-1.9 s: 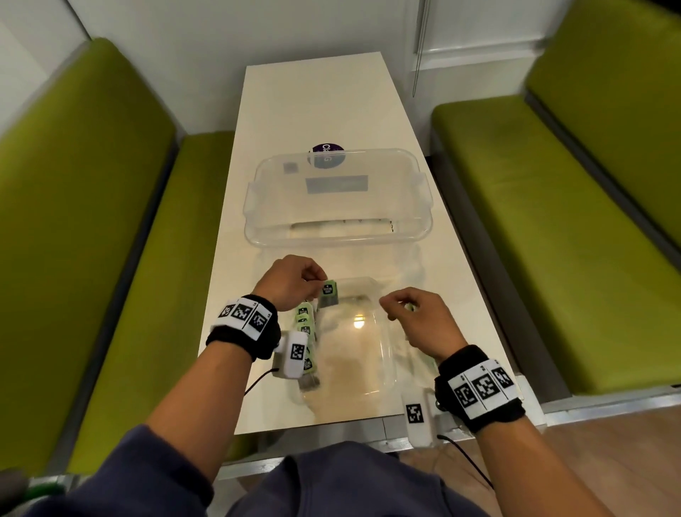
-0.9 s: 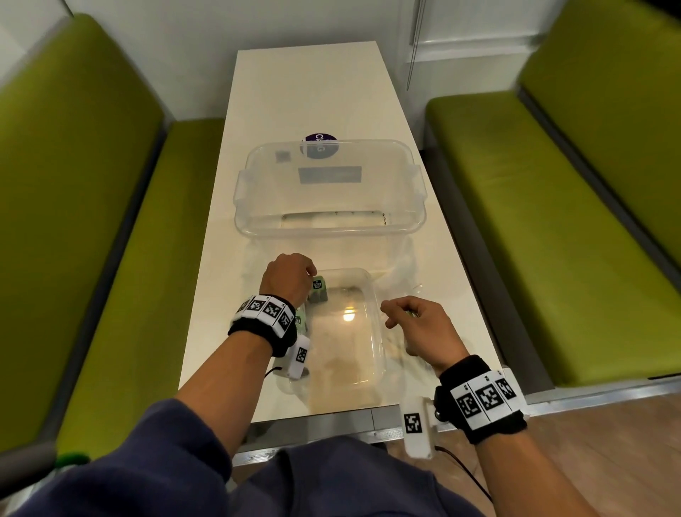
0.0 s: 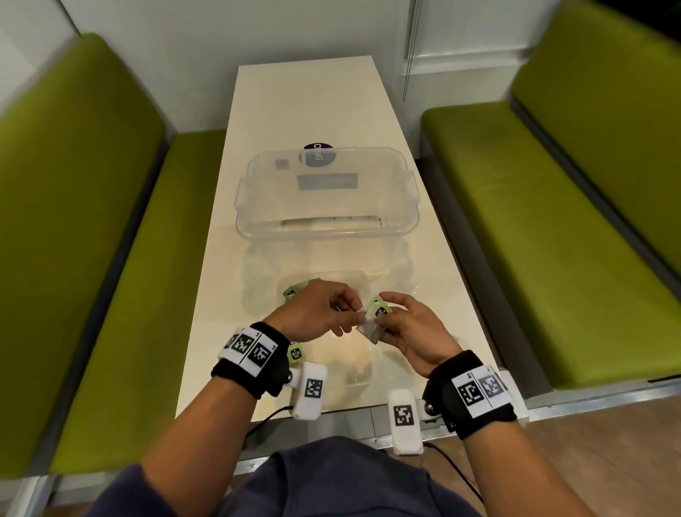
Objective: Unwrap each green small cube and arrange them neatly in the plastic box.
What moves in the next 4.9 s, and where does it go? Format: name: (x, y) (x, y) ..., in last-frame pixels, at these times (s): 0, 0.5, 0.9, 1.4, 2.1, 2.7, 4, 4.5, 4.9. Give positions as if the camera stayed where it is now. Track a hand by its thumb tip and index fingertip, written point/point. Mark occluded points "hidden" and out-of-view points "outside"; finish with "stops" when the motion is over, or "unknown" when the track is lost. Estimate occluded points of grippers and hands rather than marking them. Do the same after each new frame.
green-tagged sachet: (375, 314) (330, 286) (317, 290) (316, 301) (317, 299) (318, 298) hidden hidden hidden
green-tagged sachet: (387, 318) (385, 309) (385, 310) (381, 311) (345, 299) (318, 314) hidden hidden hidden
left hand: (363, 318)/(357, 313) (322, 299)/(317, 297) (302, 296)/(305, 303) (300, 309)/(297, 306) (336, 290)/(337, 287) (313, 308)/(315, 303) (371, 313)/(378, 303) (395, 324)/(404, 290) (404, 330)/(410, 314)
right hand: (381, 322)/(378, 301) (384, 315)/(386, 298) (384, 314)/(385, 300) (382, 315)/(382, 300) (365, 317)/(369, 299) (378, 343)/(382, 321) (417, 350)/(432, 309) (413, 343)/(423, 286) (422, 349)/(436, 282)

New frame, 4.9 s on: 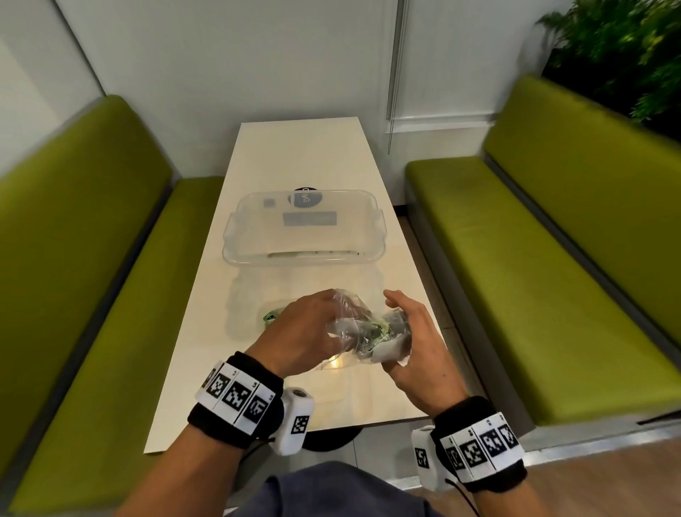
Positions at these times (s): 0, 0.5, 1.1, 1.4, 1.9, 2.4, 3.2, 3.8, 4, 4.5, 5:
clear plastic bag of sachets: (369, 330) (400, 324) (403, 319) (394, 330) (350, 329) (350, 329) (350, 329) hidden hidden hidden hidden
green-tagged sachet: hidden (356, 314) (338, 307) (321, 318) (315, 317) (290, 336) (288, 314) (293, 349) (292, 345) hidden hidden
green-tagged sachet: hidden hidden hidden hidden hidden (324, 333) (348, 351) (361, 346) (361, 346) (344, 337) (337, 338)
left hand: (360, 340)/(365, 325) (366, 325)/(371, 309) (347, 316)/(351, 308) (329, 327)/(333, 320) (318, 325)/(327, 310) (297, 342)/(310, 313) (282, 306)/(285, 306) (291, 340)/(296, 339) (290, 333)/(295, 333) (330, 337)/(330, 334) (334, 347)/(336, 319)
right hand: (380, 361)/(386, 296) (408, 356)/(409, 303) (411, 358)/(416, 318) (398, 363)/(412, 340) (347, 292)/(348, 313) (299, 348)/(300, 327) (334, 337)/(341, 332) (358, 341)/(351, 327) (357, 342)/(353, 326) (341, 337)/(342, 314) (341, 327)/(338, 322)

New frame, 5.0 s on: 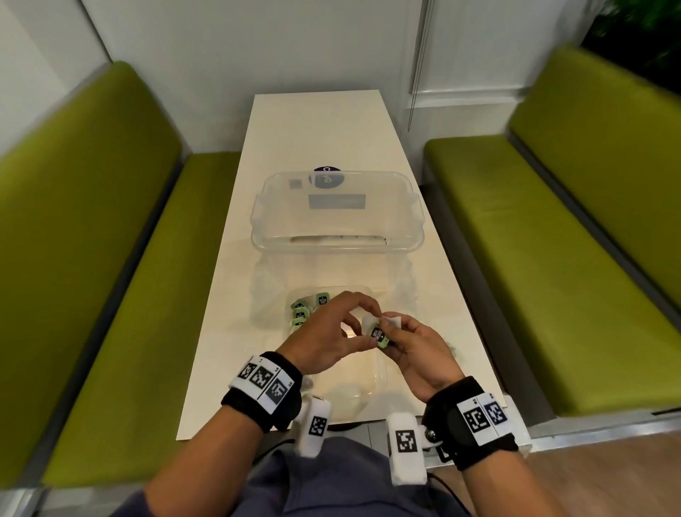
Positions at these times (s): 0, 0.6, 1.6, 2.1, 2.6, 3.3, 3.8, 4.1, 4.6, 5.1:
green-tagged sachet: (379, 334) (373, 324) (368, 324) (368, 321) (366, 321) (372, 314) (372, 315) (370, 319) (368, 324) (366, 327)
left hand: (377, 343)/(380, 314) (363, 323)/(360, 320) (368, 326)/(363, 308) (371, 327)/(358, 314) (358, 318)/(365, 313) (365, 322)/(358, 310) (364, 311)/(354, 312) (352, 308)/(352, 304) (362, 307)/(369, 303) (361, 312)/(368, 300)
right hand: (383, 322)/(379, 316) (381, 328)/(383, 322) (380, 314)/(363, 315) (380, 316)/(368, 318) (384, 313)/(376, 312) (385, 310)/(379, 307) (387, 309)/(383, 307) (382, 309)/(373, 306) (380, 311)/(366, 312) (379, 312)/(363, 317)

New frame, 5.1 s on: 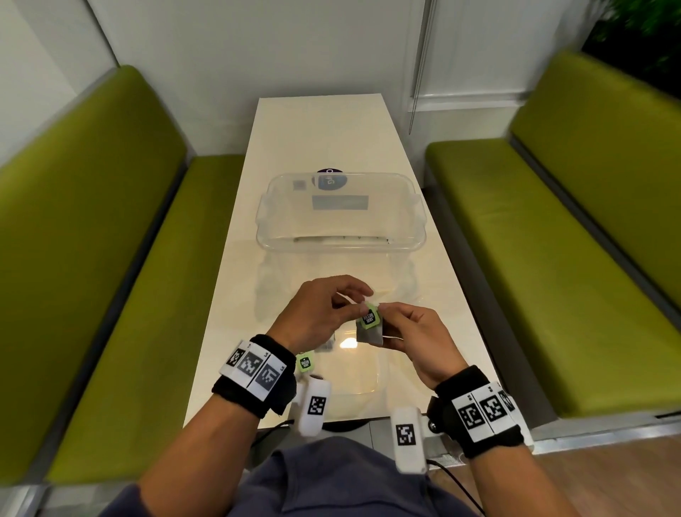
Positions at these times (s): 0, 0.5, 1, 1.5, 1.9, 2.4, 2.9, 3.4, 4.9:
green-tagged sachet: (369, 323) (367, 323) (365, 320) (331, 329) (327, 341) stops
left hand: (365, 309)/(371, 297) (364, 310)/(365, 304) (355, 313)/(358, 306) (324, 316)/(331, 317) (318, 328)/(329, 331) (315, 315)/(332, 319) (352, 312)/(356, 307) (385, 303)/(404, 298) (367, 305)/(355, 313)
right hand: (382, 309)/(367, 313) (371, 317)/(363, 309) (367, 324)/(363, 316) (383, 349)/(388, 334) (387, 361)/(387, 334) (401, 338)/(409, 322) (422, 367)/(438, 332) (420, 345)/(440, 300) (411, 340)/(430, 303)

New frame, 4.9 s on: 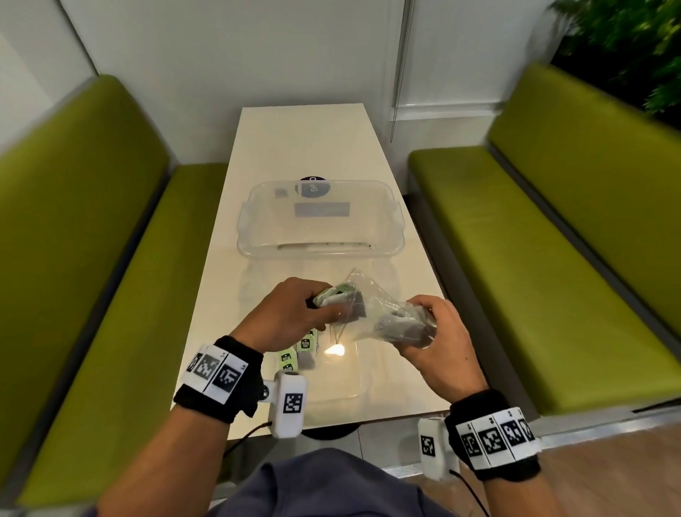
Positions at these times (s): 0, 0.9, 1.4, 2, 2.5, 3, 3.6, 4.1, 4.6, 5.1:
clear plastic bag of sachets: (383, 313) (400, 331) hidden hidden hidden (386, 311) stops
green-tagged sachet: (340, 301) (333, 314) (343, 301) (367, 320) (354, 341) (309, 337) (307, 355) stops
green-tagged sachet: hidden hidden hidden hidden hidden (395, 346) (395, 344) (371, 345) (367, 343) (323, 330)
green-tagged sachet: hidden hidden hidden hidden hidden (405, 361) (404, 361) (393, 358) (386, 359) (400, 356)
left hand: (345, 310)/(334, 318) (338, 320)/(335, 325) (357, 304)/(357, 291) (362, 334)/(359, 292) (350, 329)/(352, 327) (306, 330)/(303, 327) (299, 345)/(303, 346) (341, 325)/(342, 317) (365, 346)/(373, 325) (319, 325)/(319, 318)
right hand: (389, 343)/(407, 306) (397, 358)/(423, 344) (358, 289)/(352, 285) (370, 312)/(353, 297) (356, 338)/(350, 332) (390, 326)/(382, 324) (390, 322)/(380, 323) (387, 338)/(357, 333) (364, 330)/(350, 332) (382, 327)/(373, 329)

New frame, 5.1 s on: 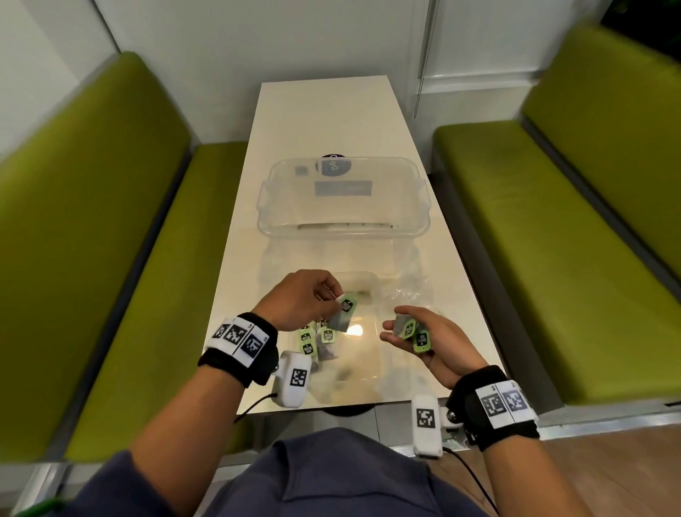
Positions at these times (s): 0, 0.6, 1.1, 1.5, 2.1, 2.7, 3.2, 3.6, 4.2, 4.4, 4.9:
green-tagged sachet: (344, 311) (329, 347) stops
green-tagged sachet: (405, 327) (411, 326) (392, 326) (379, 328) (381, 315) (377, 320) (382, 318) (380, 315) (377, 311) (378, 307) (370, 296)
green-tagged sachet: (422, 340) (426, 341) (417, 345) (413, 321) (418, 340) (424, 360) (418, 352) (416, 341) (413, 316) (414, 313) hidden
left hand: (339, 306)/(339, 299) (318, 343)/(323, 337) (358, 305)/(354, 304) (383, 315)/(386, 310) (373, 299)/(374, 299) (371, 301)/(377, 297) (375, 309)/(379, 301) (375, 306)/(382, 304) (370, 300)/(375, 295) (371, 299)/(374, 290) (359, 289)/(362, 286)
right hand: (404, 310)/(394, 312) (411, 311)/(398, 311) (394, 328)/(387, 310) (384, 323)/(388, 297) (390, 322)/(387, 321) (391, 311)/(383, 319) (390, 306)/(379, 312) (382, 317)/(380, 310) (382, 306)/(380, 303) (383, 303)/(380, 300) (377, 302)/(381, 297)

